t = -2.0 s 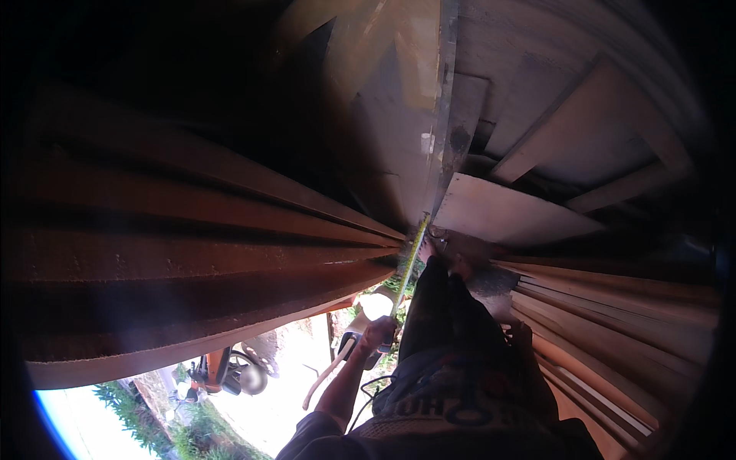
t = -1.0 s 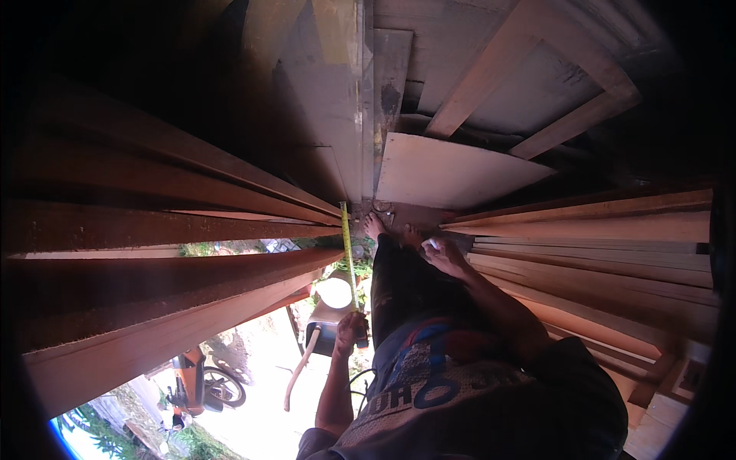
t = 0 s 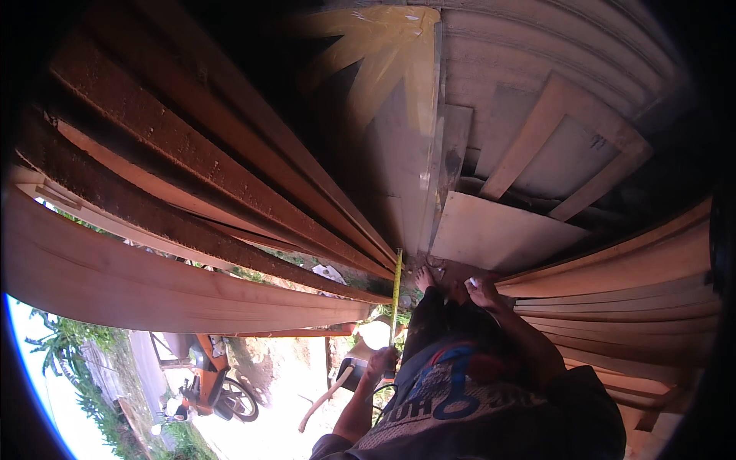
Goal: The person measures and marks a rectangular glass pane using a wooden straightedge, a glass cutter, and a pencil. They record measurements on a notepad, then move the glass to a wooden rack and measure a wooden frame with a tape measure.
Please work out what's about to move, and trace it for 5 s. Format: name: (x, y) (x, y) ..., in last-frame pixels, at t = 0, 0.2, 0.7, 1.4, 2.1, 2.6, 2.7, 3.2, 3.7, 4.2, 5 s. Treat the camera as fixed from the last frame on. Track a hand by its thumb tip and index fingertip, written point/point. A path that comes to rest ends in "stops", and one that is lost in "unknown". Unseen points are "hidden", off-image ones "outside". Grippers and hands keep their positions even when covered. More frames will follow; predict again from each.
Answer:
orange tape measure with yellow blade: (390, 366) (385, 364) (410, 380) (410, 390) (410, 401) (413, 394) (421, 394) (445, 398) (446, 428) (474, 450) (477, 432)
white cigarette: (474, 282) (471, 283) (469, 281) (462, 185) (453, 85) (452, 89) (465, 106) (393, 330) (353, 439) outside hidden
left hand: (390, 348)/(396, 355) (390, 353)/(393, 356) (411, 371)/(417, 372) (441, 409)/(441, 404) (420, 400)/(408, 388) (422, 392)/(413, 381) (429, 392)/(421, 381) (453, 396)/(439, 382) (446, 423)/(445, 416) (466, 454)/(471, 446) (480, 441)/(482, 425)
right hand: (467, 283)/(469, 285) (468, 285)/(470, 286) (469, 287)/(471, 285) (452, 193)/(450, 192) (431, 89)/(430, 84) (437, 92)/(439, 87) (447, 110)/(448, 100) (384, 345)/(388, 339) (361, 446)/(368, 439) outside outside

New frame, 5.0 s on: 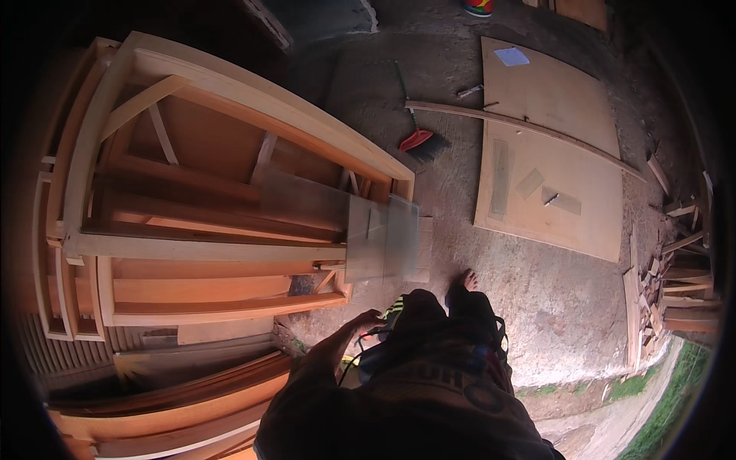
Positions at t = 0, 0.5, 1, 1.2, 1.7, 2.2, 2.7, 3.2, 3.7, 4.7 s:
orange tape measure with yellow blade: (375, 327) (383, 263) (390, 194) (386, 162) (393, 128) (375, 38) (373, 3) outside outside outside
left hand: (388, 323)/(381, 314) (422, 291)/(416, 287) (403, 175)/(392, 178) (391, 144)/(383, 146) (404, 112)/(398, 119) (385, 30)/(377, 39) outside/(378, 4) outside outside outside
right hand: (498, 355)/(496, 357) (551, 217)/(549, 221) (519, 167)/(519, 171) (512, 150)/(511, 155) (492, 77)/(492, 82) (465, 22)/(465, 25) (457, 20)/(460, 23) outside outside outside

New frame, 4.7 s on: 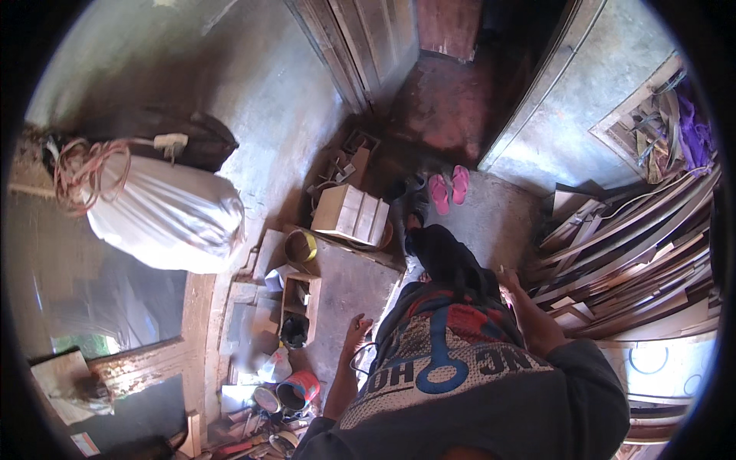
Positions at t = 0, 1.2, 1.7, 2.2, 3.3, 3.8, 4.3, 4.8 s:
orange tape measure with yellow blade: (367, 331) hidden hidden (495, 239) hidden hidden outside hidden
white cigarette: (501, 269) (508, 249) (452, 286) (392, 347) hidden outside outside outside
left hand: (370, 320)/(364, 314) (387, 158)/(388, 157) (425, 134)/(422, 133) (497, 258)/(495, 249) (433, 447)/(438, 439) outside/(407, 455) outside outside
right hand: (493, 270)/(494, 276) (502, 245)/(496, 247) (451, 278)/(443, 274) (398, 343)/(396, 336) (336, 405)/(335, 400) outside outside outside

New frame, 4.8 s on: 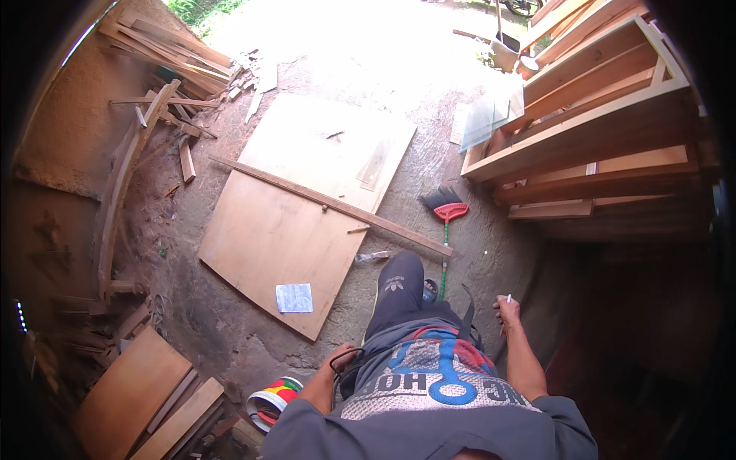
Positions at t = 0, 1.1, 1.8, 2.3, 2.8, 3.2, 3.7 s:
orange tape measure with yellow blade: hidden (370, 128) (339, 46) (326, 17) (299, 13) (285, 11) (267, 13)
white cigarette: (509, 298) hidden outside outside outside hidden hidden
left hand: (361, 350)/(359, 352) (376, 115)/(376, 125) (374, 47)/(377, 53) (321, 16)/(324, 18) (328, 10)/(331, 12) (282, 10)/(285, 12) (264, 13)/(266, 14)
right hand: (499, 297)/(497, 298) (480, 121)/(482, 126) (394, 0)/(396, 4) outside outside outside outside

